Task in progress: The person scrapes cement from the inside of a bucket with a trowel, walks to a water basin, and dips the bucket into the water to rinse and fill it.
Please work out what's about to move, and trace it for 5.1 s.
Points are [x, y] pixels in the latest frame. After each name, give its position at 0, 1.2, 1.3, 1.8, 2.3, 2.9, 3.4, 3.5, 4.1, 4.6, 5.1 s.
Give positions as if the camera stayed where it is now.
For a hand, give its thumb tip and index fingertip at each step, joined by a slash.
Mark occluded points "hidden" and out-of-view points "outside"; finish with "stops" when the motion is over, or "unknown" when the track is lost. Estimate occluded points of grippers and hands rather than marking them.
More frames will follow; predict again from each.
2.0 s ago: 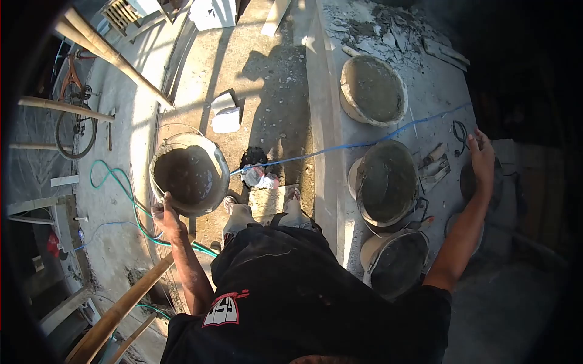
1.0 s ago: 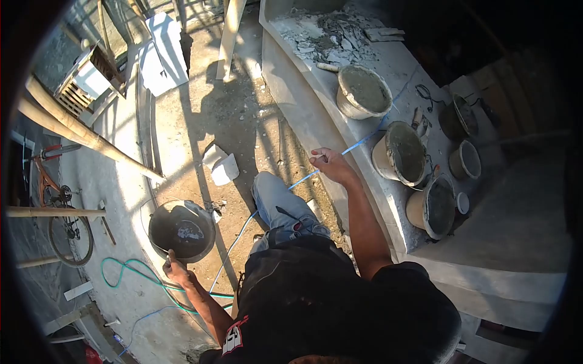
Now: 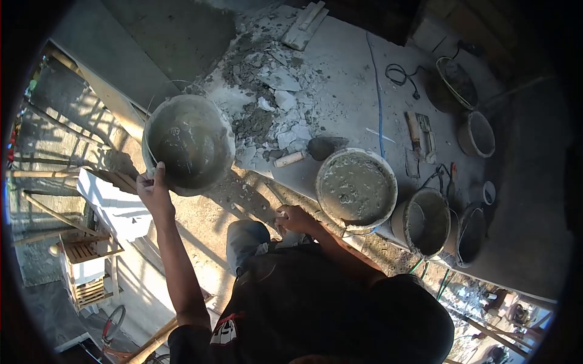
cement-coated bucket with wire handle: [189, 145] [248, 54] [249, 54] [252, 56] [249, 71] [250, 82] [252, 85] stops
pointed trowel with pale wooden handle: [310, 152] [313, 150] [311, 146] [292, 111] [271, 81] [253, 102] [254, 110] [267, 100] [267, 110] [295, 111] [267, 104]
left hand: [160, 164]/[155, 174] [233, 35]/[225, 37] [235, 34]/[226, 35] [248, 33]/[240, 32] [243, 48]/[235, 46] [241, 62]/[233, 58] [243, 66]/[235, 64] stops
right hand: [277, 223]/[279, 212] [284, 157]/[297, 166] [287, 155]/[297, 164] [274, 140]/[291, 139] [278, 101]/[273, 81] [258, 113]/[258, 97] [260, 119]/[254, 102] [278, 116]/[271, 100] [271, 126]/[274, 113] [313, 129]/[306, 113] [270, 124]/[273, 108]

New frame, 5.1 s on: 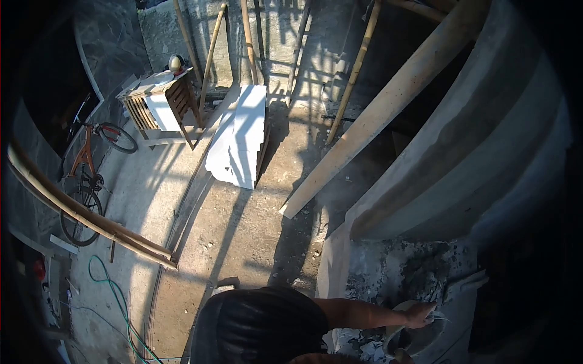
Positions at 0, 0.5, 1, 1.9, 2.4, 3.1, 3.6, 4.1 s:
pointed trowel with pale wooden handle: [402, 344] [407, 343] [416, 345] [406, 342] [409, 343] [412, 346] [407, 345] [410, 349]
right hand: [389, 360]/[400, 351] [399, 356]/[405, 350] [406, 358]/[413, 353] [390, 361]/[401, 350] [396, 361]/[405, 350] [394, 354]/[396, 354] [387, 354]/[390, 354] [395, 355]/[398, 356]

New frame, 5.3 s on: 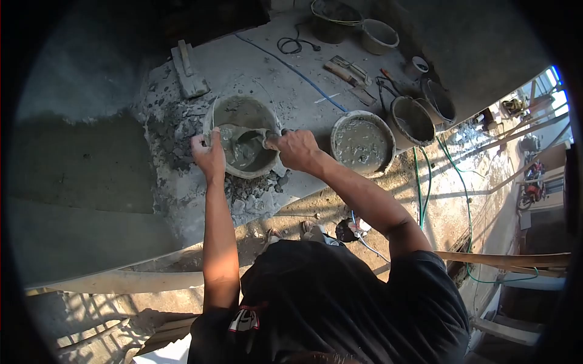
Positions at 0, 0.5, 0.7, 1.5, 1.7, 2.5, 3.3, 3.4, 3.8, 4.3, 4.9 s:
pointed trowel with pale wooden handle: [258, 136] [252, 138] [250, 138] [242, 141] [249, 136] [240, 141] [236, 139] [239, 148] [241, 149] [248, 132] [254, 125]
left hand: [215, 129]/[207, 137] [211, 131]/[204, 137] [211, 131]/[205, 139] [208, 131]/[201, 138] [208, 131]/[202, 138] [207, 130]/[201, 137] [206, 129]/[198, 136] [206, 130]/[199, 136] [204, 131]/[195, 137] [207, 129]/[200, 135] [208, 127]/[202, 134]
right hand: [283, 151]/[277, 150] [273, 154]/[271, 149] [266, 154]/[265, 149] [251, 156]/[257, 151] [255, 150]/[260, 146] [258, 158]/[258, 151] [256, 155]/[255, 153] [264, 155]/[263, 154] [266, 152]/[265, 151] [267, 148]/[266, 145] [268, 138]/[268, 136]

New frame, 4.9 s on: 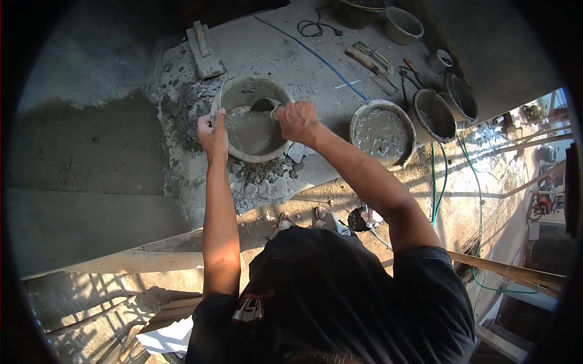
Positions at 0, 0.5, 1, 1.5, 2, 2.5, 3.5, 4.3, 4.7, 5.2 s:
cement-coated bucket with wire handle: [253, 118] [252, 119] [250, 119] [252, 120] [253, 119] [254, 118] [252, 118] [227, 154] [208, 205] [216, 218]
pointed trowel with pale wooden handle: [271, 109] [262, 126] [264, 119] [254, 119] [260, 130] [263, 132] [262, 122] [242, 140] [244, 215] [231, 206]
left hand: [222, 110]/[215, 117] [220, 110]/[216, 118] [222, 110]/[217, 118] [222, 108]/[217, 117] [222, 109]/[217, 117] [221, 109]/[217, 117] [226, 109]/[217, 114] [195, 161]/[185, 156] [185, 217]/[170, 213] [198, 229]/[179, 229]
right hand: [285, 123]/[285, 121] [276, 128]/[281, 127] [276, 121]/[279, 118] [274, 128]/[277, 121] [286, 135]/[279, 130] [289, 137]/[283, 127] [292, 132]/[290, 121] [267, 147]/[262, 128] [266, 204]/[250, 197] [250, 198]/[245, 190]

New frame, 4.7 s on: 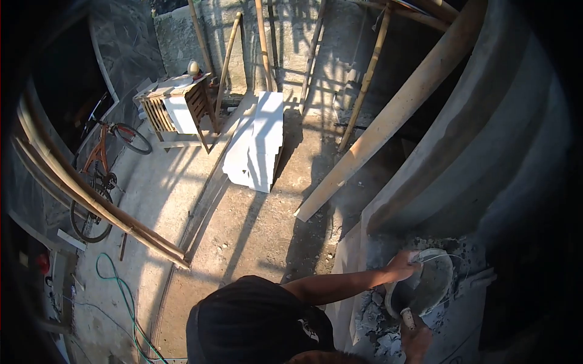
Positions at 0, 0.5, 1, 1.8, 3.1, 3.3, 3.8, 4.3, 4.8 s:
cement-coated bucket with wire handle: [419, 285] [410, 287] [413, 294] [413, 297] [422, 311] [424, 315] [433, 326] [435, 331] [434, 335]
pointed trowel with pale wooden handle: [404, 308] [413, 301] [404, 306] [403, 322] [417, 326] [409, 329] [432, 334] [443, 340] [437, 347]
left hand: [421, 266]/[425, 253] [410, 271]/[416, 257] [413, 275]/[419, 261] [413, 276]/[418, 265] [425, 292]/[432, 278] [428, 297]/[434, 289] [438, 304]/[444, 297] [444, 309]/[449, 302] [444, 314]/[448, 309]
right hand: [406, 325]/[413, 316] [414, 316]/[417, 314] [411, 324]/[411, 320] [412, 339]/[415, 326] [420, 344]/[421, 334] [410, 351]/[413, 340] [418, 358]/[431, 346] [427, 361]/[438, 350] outside/[433, 355]

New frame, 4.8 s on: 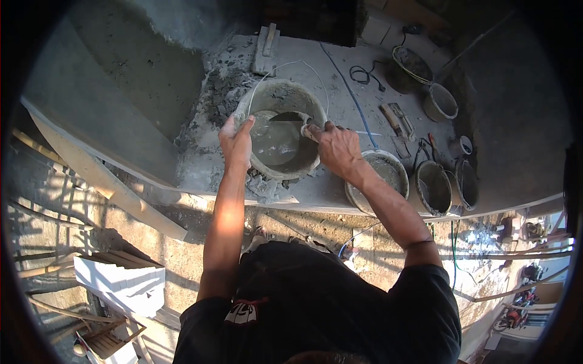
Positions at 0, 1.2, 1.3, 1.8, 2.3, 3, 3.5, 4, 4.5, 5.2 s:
cement-coated bucket with wire handle: [281, 128] [282, 138] [284, 137] [281, 136] [281, 139] [287, 137] [279, 138] [263, 141] [264, 143] [276, 134]
pointed trowel with pale wooden handle: [301, 123] [323, 101] [320, 108] [321, 106] [326, 107] [311, 115] [294, 157] [276, 172] [288, 141] [277, 138]
left hand: [252, 118]/[249, 109] [267, 111]/[263, 104] [270, 113]/[267, 105] [271, 112]/[264, 103] [273, 114]/[268, 106] [274, 113]/[271, 104] [269, 119]/[262, 108] [245, 130]/[237, 118] [250, 134]/[240, 118] [254, 126]/[250, 114]
right hand: [326, 141]/[313, 127] [362, 127]/[343, 110] [361, 129]/[342, 113] [361, 133]/[342, 117] [366, 134]/[348, 119] [342, 137]/[326, 122] [313, 167]/[307, 159] [301, 177]/[292, 167] [312, 150]/[302, 142] [307, 157]/[294, 136]

